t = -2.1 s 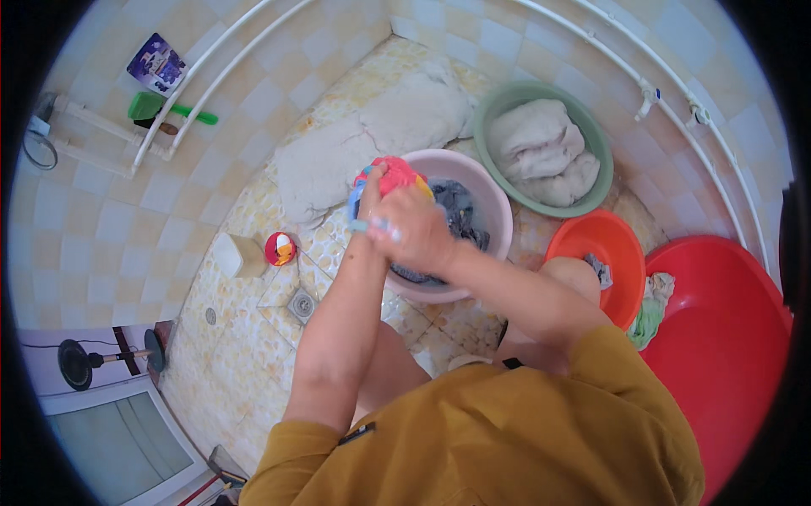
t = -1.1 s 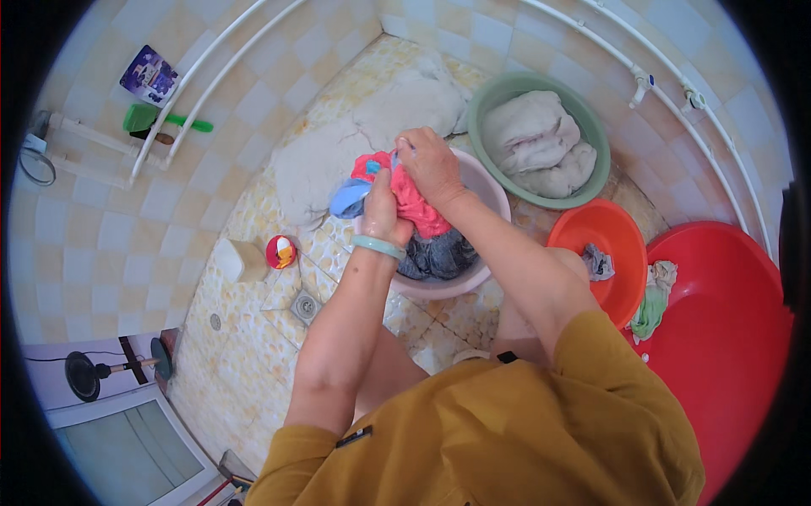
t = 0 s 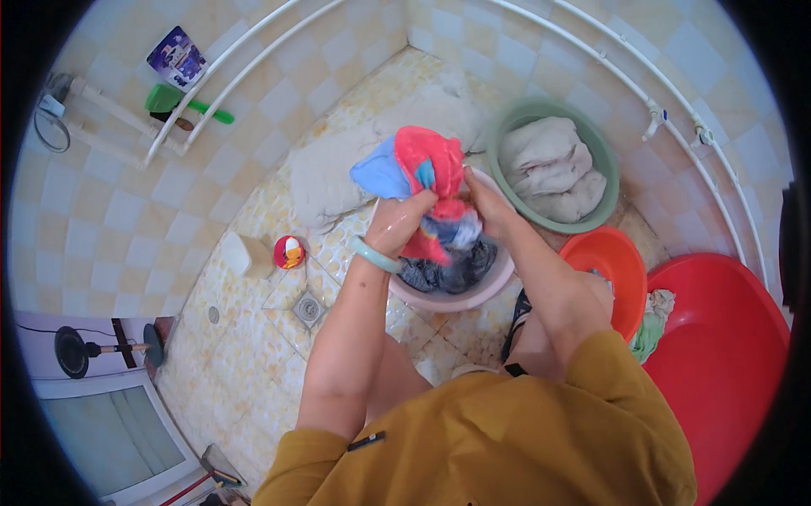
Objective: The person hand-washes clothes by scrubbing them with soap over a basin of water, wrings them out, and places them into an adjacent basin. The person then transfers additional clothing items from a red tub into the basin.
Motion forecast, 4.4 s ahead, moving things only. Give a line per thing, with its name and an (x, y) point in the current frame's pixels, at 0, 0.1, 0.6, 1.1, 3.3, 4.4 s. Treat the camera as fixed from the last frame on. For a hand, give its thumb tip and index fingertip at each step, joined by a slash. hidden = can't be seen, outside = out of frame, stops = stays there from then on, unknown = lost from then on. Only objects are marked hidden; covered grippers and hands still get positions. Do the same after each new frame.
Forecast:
coral pink and blue garment: (422, 177) (435, 180) (443, 168) (413, 201) (401, 179) (388, 191)
left hand: (432, 192)/(435, 183) (435, 198)/(440, 186) (393, 182)/(400, 185) (390, 169)/(415, 155) (385, 183)/(407, 177) (398, 192)/(405, 183)
right hand: (464, 167)/(443, 187) (472, 150)/(437, 166) (487, 95)/(482, 102) (376, 264)/(377, 240) (395, 184)/(409, 170) (392, 198)/(410, 175)

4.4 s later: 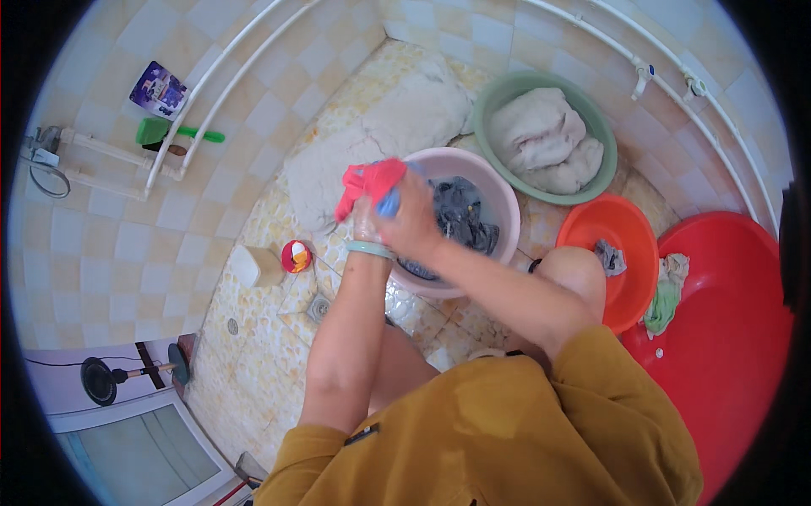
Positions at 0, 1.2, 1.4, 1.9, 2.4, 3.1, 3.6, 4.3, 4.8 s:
coral pink and blue garment: (374, 187) (427, 204) (426, 174) (367, 218) (372, 207) (395, 191) (405, 194) (389, 186) (401, 144)
left hand: (385, 186)/(392, 176) (416, 220)/(430, 188) (410, 207)/(423, 180) (369, 190)/(408, 176) (387, 170)/(396, 162) (365, 158)/(389, 160) (356, 155)/(382, 153) (340, 150)/(347, 144) (357, 157)/(373, 146)
right hand: (375, 194)/(390, 169) (439, 141)/(416, 156) (439, 109)/(432, 111) (342, 282)/(317, 272) (371, 204)/(376, 174) (393, 174)/(392, 157) (399, 149)/(407, 140) (413, 217)/(411, 178) (441, 82)/(436, 75)

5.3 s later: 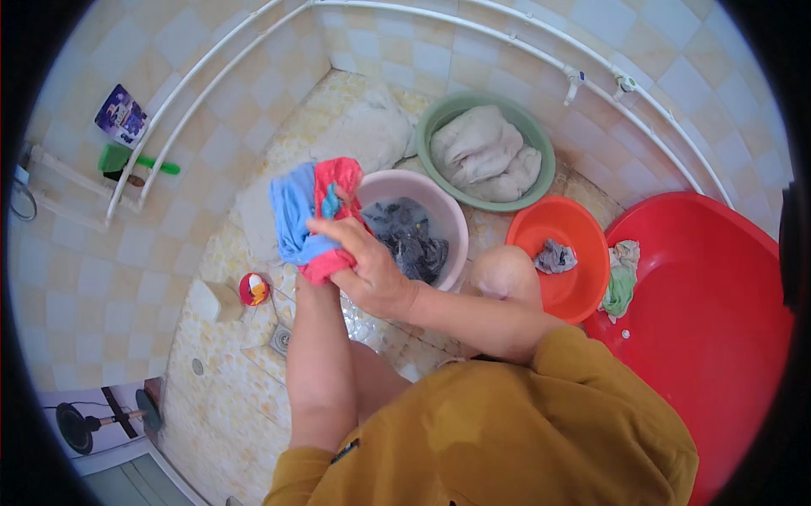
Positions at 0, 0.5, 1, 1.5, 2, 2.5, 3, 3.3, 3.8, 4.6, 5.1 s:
coral pink and blue garment: (317, 209) (325, 191) (358, 197) (356, 206) (347, 199) (369, 200) (368, 142) (368, 211) (341, 201) (381, 202) (384, 200)
left hand: (326, 187)/(335, 176) (319, 181)/(336, 172) (331, 178)/(350, 174) (343, 182)/(358, 183) (340, 185)/(356, 181) (331, 180)/(351, 167) (347, 187)/(365, 193) (325, 175)/(381, 164) (342, 184)/(357, 176) (355, 178)/(372, 171) (339, 172)/(355, 167)
right hand: (337, 255)/(320, 221) (336, 167)/(342, 151) (356, 173)/(360, 165) (366, 191)/(369, 184) (353, 214)/(352, 205) (371, 186)/(370, 170) (359, 100)/(365, 89) (354, 269)/(345, 249) (350, 220)/(349, 205) (377, 181)/(381, 174) (410, 192)/(417, 189)

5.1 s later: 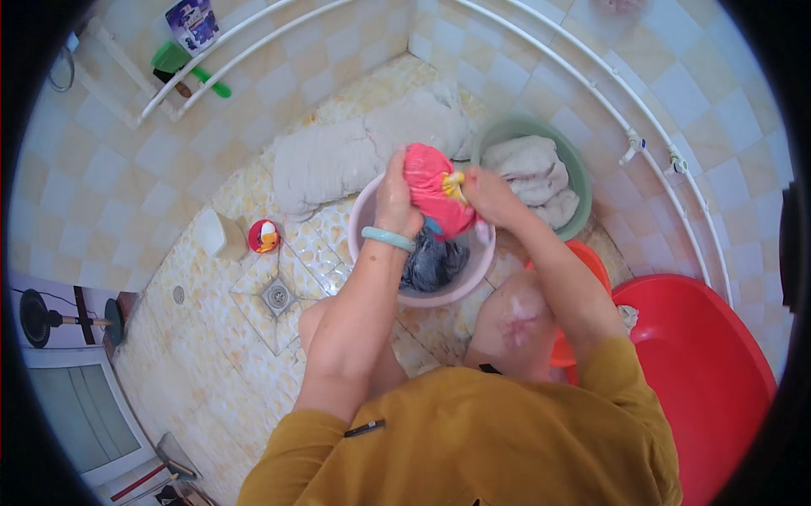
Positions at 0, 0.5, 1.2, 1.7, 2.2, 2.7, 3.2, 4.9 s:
coral pink and blue garment: (437, 190) (430, 197) (475, 115) (410, 184) (402, 154) (401, 159) (399, 159) (416, 181)
left hand: (407, 148)/(424, 148) (412, 153)/(428, 145) (378, 147)/(386, 152) (389, 141)/(416, 133) (405, 149)/(413, 138) (403, 164)/(415, 161) (396, 162)/(413, 158) (421, 171)/(429, 153)
right hand: (462, 191)/(467, 191) (438, 205)/(429, 170) (547, 59)/(530, 48) (391, 256)/(393, 216) (414, 179)/(410, 146) (408, 191)/(415, 190) (395, 194)/(398, 184) (416, 176)/(419, 166)

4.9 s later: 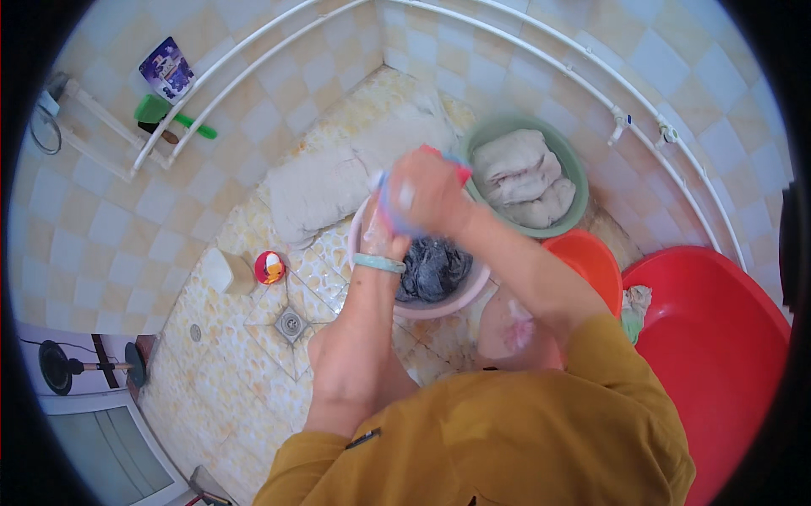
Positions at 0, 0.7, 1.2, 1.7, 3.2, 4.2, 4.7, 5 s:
coral pink and blue garment: (402, 200) (420, 191) (446, 198) (519, 155) (571, 269) (554, 286) stops
left hand: (407, 188)/(412, 169) (401, 173)/(391, 149) (469, 165)/(490, 128) (453, 176)/(450, 191) (405, 173)/(410, 174) (390, 174)/(399, 170) (371, 183)/(374, 179) (365, 192)/(368, 190)
right hand: (399, 196)/(400, 186) (435, 171)/(442, 165) (457, 203)/(460, 146) (542, 157)/(544, 130) (581, 274)/(586, 266) (550, 317)/(546, 314) (564, 312)/(567, 306) (610, 344)/(616, 357)

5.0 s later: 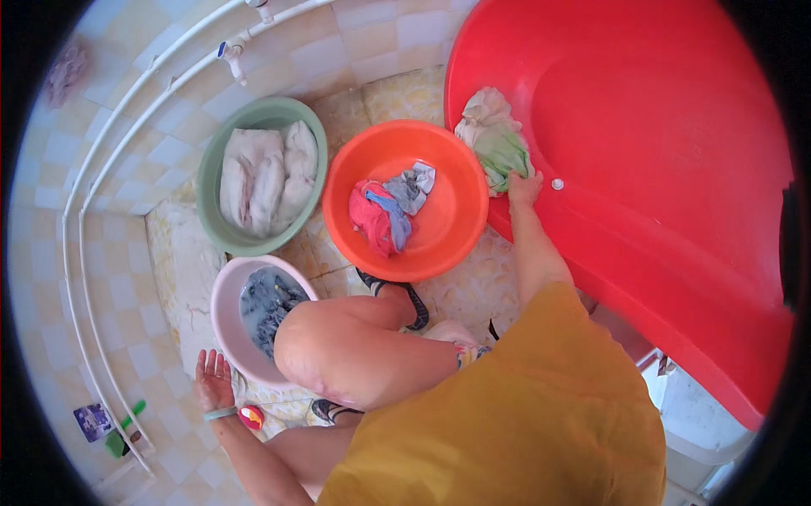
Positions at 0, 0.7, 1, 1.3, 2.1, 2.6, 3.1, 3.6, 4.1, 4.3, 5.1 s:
light green garment: (502, 157) (530, 123) (548, 115) (473, 182) (407, 242) stops
pale pink garment: (480, 128) (480, 128) (480, 128) (480, 128) (496, 153) (529, 152) (442, 203) (439, 210) stops
cream and mint garment: (487, 105) (487, 105) (487, 105) (487, 105) (487, 105) (487, 105) (487, 105) (487, 105) (495, 112) (512, 109) (397, 171)
left hand: (196, 360)/(201, 348) (199, 355)/(205, 344) (201, 347)/(207, 338) (204, 341)/(210, 333) (216, 351)/(220, 343) (214, 358)/(219, 348) (218, 353)/(223, 345) (213, 343)/(219, 335) (223, 344)/(229, 338) (224, 349)/(231, 343) (229, 352)/(235, 347)
right hand: (511, 171)/(534, 171) (533, 123)/(529, 117) (565, 138)/(563, 107) (504, 191)/(503, 155) (490, 170)/(511, 168) (552, 153)/(548, 138) (441, 238)/(436, 225) (491, 128)/(518, 120) (499, 122)/(511, 116) (518, 116)/(523, 111) (482, 152)/(510, 138)

